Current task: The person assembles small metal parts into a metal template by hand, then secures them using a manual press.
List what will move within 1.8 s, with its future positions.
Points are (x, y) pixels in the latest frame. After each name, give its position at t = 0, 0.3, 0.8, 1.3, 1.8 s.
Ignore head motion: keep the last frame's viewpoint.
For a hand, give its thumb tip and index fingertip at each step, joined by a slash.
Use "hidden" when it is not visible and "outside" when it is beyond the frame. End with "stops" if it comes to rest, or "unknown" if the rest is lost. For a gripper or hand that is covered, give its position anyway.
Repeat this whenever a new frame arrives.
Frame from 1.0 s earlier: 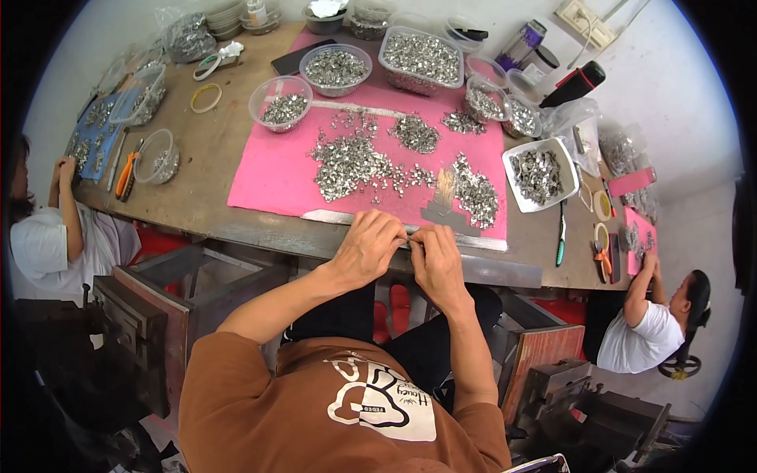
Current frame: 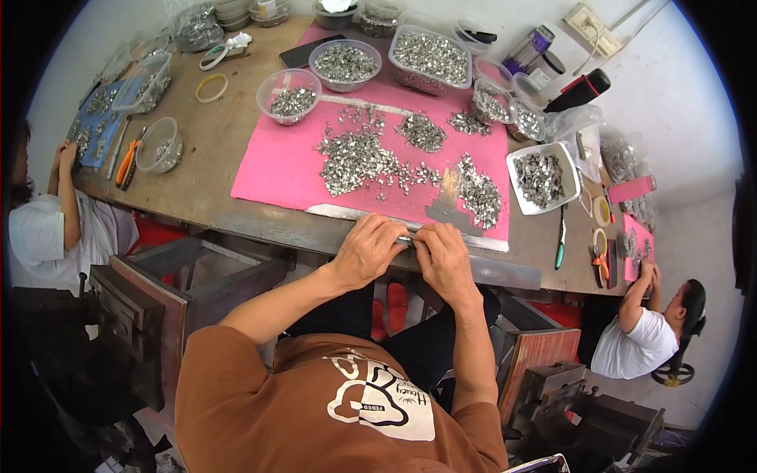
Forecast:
left hand: (398, 245)/(403, 230) (402, 242)/(402, 234) (401, 244)/(402, 232) (402, 243)/(404, 229) (367, 240)/(364, 209)
right hand: (420, 243)/(420, 237) (419, 243)/(418, 236) (432, 241)/(434, 228) (435, 242)/(438, 233) (434, 267)/(441, 231)

